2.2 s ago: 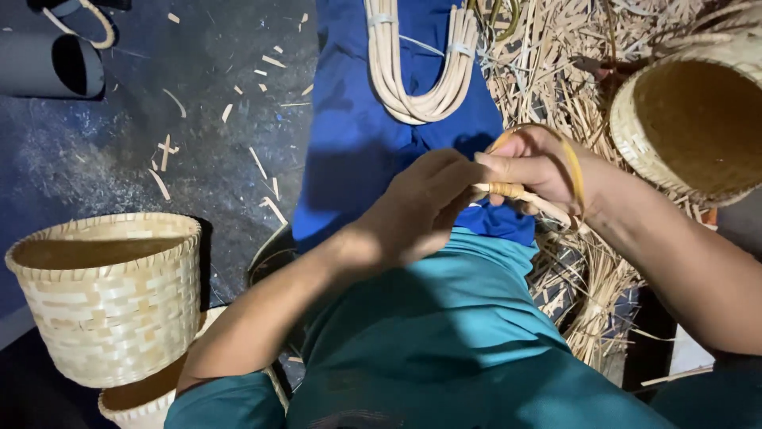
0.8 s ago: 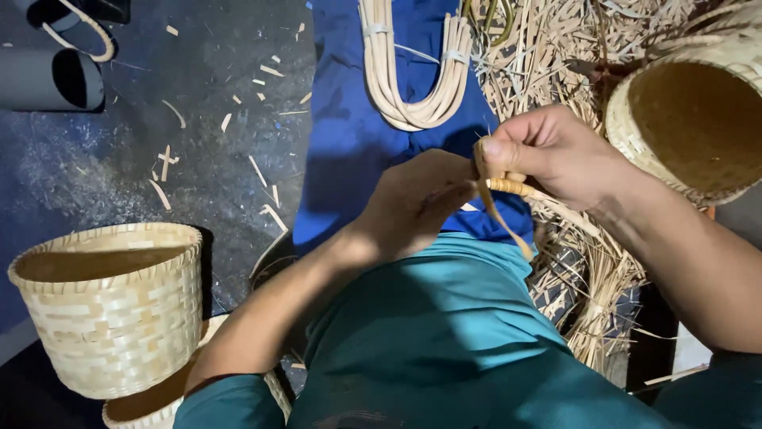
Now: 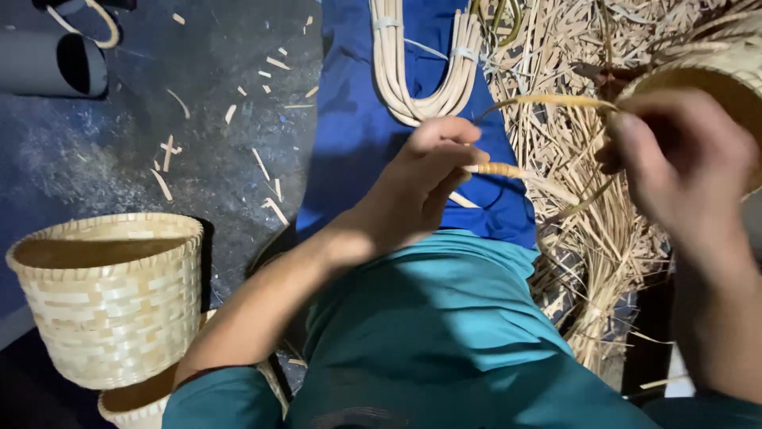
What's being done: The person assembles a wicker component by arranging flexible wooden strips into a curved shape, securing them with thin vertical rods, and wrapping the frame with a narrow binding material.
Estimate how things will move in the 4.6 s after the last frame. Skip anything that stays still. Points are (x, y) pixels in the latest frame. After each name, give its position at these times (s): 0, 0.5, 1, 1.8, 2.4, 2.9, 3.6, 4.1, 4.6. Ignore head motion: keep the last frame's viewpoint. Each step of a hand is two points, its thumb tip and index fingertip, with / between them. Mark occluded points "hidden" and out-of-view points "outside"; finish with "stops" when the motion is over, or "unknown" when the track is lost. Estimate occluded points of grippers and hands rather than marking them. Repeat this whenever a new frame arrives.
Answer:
curved rattan handle rod: (482, 169) (469, 149) (478, 153) (484, 169) (509, 202) (513, 182) (497, 164) (520, 201) (528, 188)
narrow yellow binding strip: (571, 101) (481, 243) (505, 195) (499, 238) (591, 184) (577, 148) (504, 233) (490, 126) (482, 185)
left hand: (468, 168)/(480, 159) (460, 155)/(467, 149) (467, 162)/(473, 151) (474, 176)/(482, 167) (492, 208)/(484, 195) (491, 181)/(502, 169) (483, 169)/(489, 170) (502, 209)/(494, 202) (490, 186)/(518, 172)
right hand: (614, 136)/(617, 120) (516, 257)/(504, 238) (494, 209)/(511, 189) (515, 234)/(502, 208) (513, 178)/(511, 166) (533, 169)/(521, 167) (517, 217)/(501, 192) (521, 169)/(537, 184) (504, 147)/(512, 173)

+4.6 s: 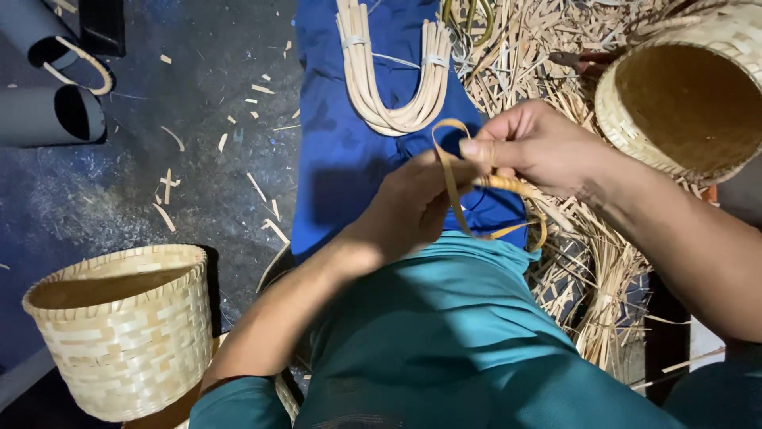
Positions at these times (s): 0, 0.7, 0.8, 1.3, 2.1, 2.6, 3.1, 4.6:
curved rattan handle rod: (491, 182) (444, 150) (440, 153) (446, 153) (483, 192) (453, 153) (437, 142) (455, 175)
narrow yellow binding strip: (452, 185) (498, 199) (517, 240) (450, 244) (461, 208) (447, 210) (502, 177) (446, 171)
left hand: (455, 185)/(477, 169) (433, 160)/(443, 156) (428, 164)/(441, 154) (437, 166)/(446, 156) (468, 200)/(475, 180) (434, 161)/(445, 149) (424, 155)/(435, 147) (460, 193)/(450, 198)
right hand: (465, 145)/(480, 168) (605, 174)/(573, 165) (554, 247)/(527, 237) (454, 199)/(440, 182) (479, 168)/(475, 176) (459, 253)/(484, 181) (560, 192)/(543, 176) (468, 169)/(466, 158)

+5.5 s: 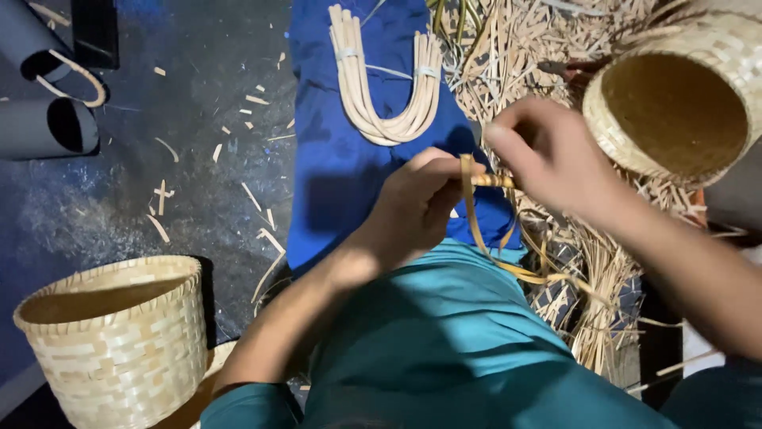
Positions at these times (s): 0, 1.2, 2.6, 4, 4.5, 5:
curved rattan handle rod: (481, 180) (506, 189) (419, 89) (422, 80) (425, 103) (427, 119)
narrow yellow binding strip: (482, 244) (507, 234) (413, 119) (431, 107) (431, 103) (431, 131)
left hand: (464, 184)/(477, 168) (485, 232)/(504, 207) (388, 112)/(397, 83) (391, 89)/(410, 78) (417, 108)/(426, 98) (404, 123)/(421, 115)
right hand: (488, 142)/(501, 139) (511, 245)/(499, 236) (430, 132)/(414, 131) (444, 128)/(435, 129) (456, 115)/(455, 102) (450, 146)/(444, 158)

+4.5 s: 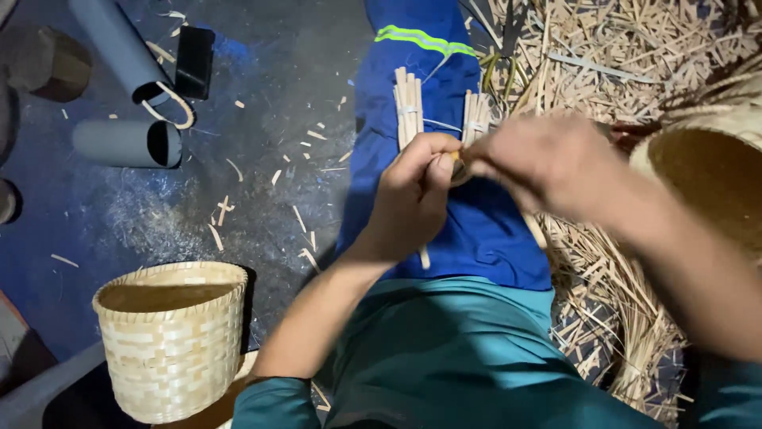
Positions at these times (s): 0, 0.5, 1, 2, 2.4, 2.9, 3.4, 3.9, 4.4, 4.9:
curved rattan handle rod: (455, 156) (457, 167) (457, 186) (486, 168) (478, 152) (482, 185) (470, 150) (478, 160) (491, 165) (496, 175)
narrow yellow binding strip: (460, 156) (463, 176) (475, 193) (628, 188) (484, 167) (498, 174) (480, 177) (648, 123) (495, 168) (500, 197)
left hand: (448, 160)/(456, 152) (436, 170)/(453, 164) (454, 187)/(459, 185) (469, 166)/(476, 155) (455, 157)/(470, 150) (479, 188)/(474, 188) (452, 158)/(464, 149) (472, 158)/(477, 150) (478, 169)/(493, 162) (485, 173)/(491, 167)
right hand: (481, 167)/(481, 156) (479, 190)/(473, 201) (487, 213)/(487, 199) (519, 208)/(506, 198) (494, 190)/(487, 191) (536, 188)/(517, 174) (493, 201)/(489, 196) (583, 156)/(553, 169) (509, 177)/(504, 175) (510, 225)/(511, 215)

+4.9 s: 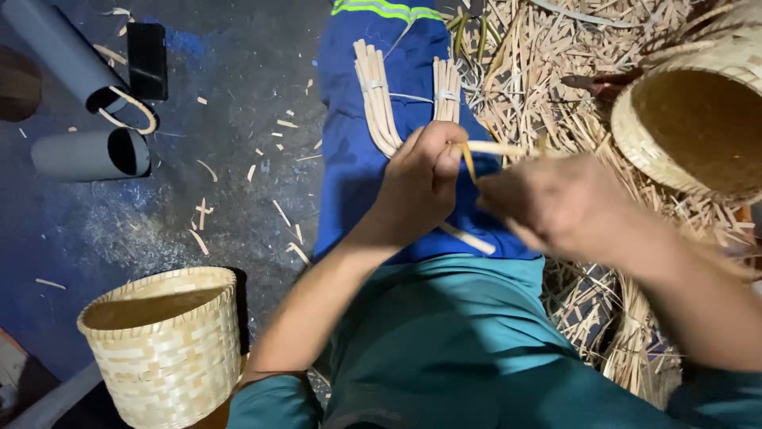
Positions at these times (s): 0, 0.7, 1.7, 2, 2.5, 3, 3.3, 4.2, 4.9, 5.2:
curved rattan handle rod: (464, 147) (471, 153) (478, 141) (493, 172) (461, 149) (484, 173) (480, 144) (483, 179) (492, 157) (506, 179)
narrow yellow binding strip: (472, 170) (481, 130) (494, 158) (509, 163) (492, 158) (496, 147) (502, 156) (574, 170) (508, 173) (522, 145)
left hand: (453, 147)/(459, 139) (465, 158)/(473, 149) (467, 144)/(488, 132) (485, 175)/(499, 168) (455, 149)/(468, 142) (478, 165)/(486, 165) (468, 144)/(478, 137) (475, 178)/(482, 173) (484, 156)/(496, 153) (502, 179)/(510, 175)
right hand: (485, 198)/(484, 188) (493, 90)/(490, 81) (504, 180)/(497, 173) (512, 153)/(512, 142) (507, 176)/(501, 176) (523, 132)/(506, 128) (530, 166)/(528, 163) (504, 200)/(518, 134) (513, 200)/(502, 199) (518, 135)/(512, 128)

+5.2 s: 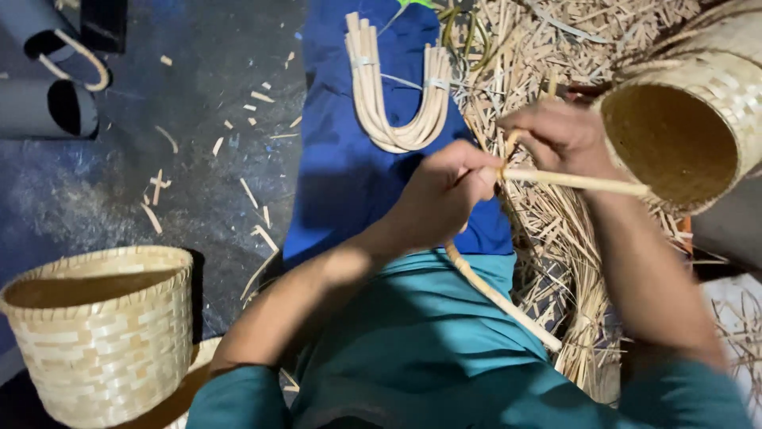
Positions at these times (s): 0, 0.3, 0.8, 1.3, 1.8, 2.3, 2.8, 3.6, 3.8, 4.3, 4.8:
curved rattan handle rod: (495, 174) (491, 163) (489, 148) outside outside outside (471, 40) (479, 119) (483, 131) (465, 102) (485, 144)
narrow yellow binding strip: (511, 143) (635, 84) (560, 138) (538, 191) outside (552, 80) (471, 132) (485, 122) (499, 106) (475, 122) (492, 123)
left hand: (491, 173)/(499, 171) (482, 163)/(486, 162) (480, 147)/(487, 147) (423, 9)/outside (145, 18)/outside outside (442, 61)/(462, 25) (461, 129)/(482, 115) (463, 136)/(473, 126) (454, 105)/(475, 90) (474, 148)/(479, 143)
right hand: (508, 132)/(503, 125) (538, 133)/(521, 123) (636, 150)/(647, 115) (498, 142)/(470, 99) (645, 64)/(636, 41) (692, 107)/(689, 53) (484, 142)/(464, 151) (503, 115)/(501, 118) (534, 95)/(530, 81) (486, 150)/(473, 142) (546, 112)/(519, 102)

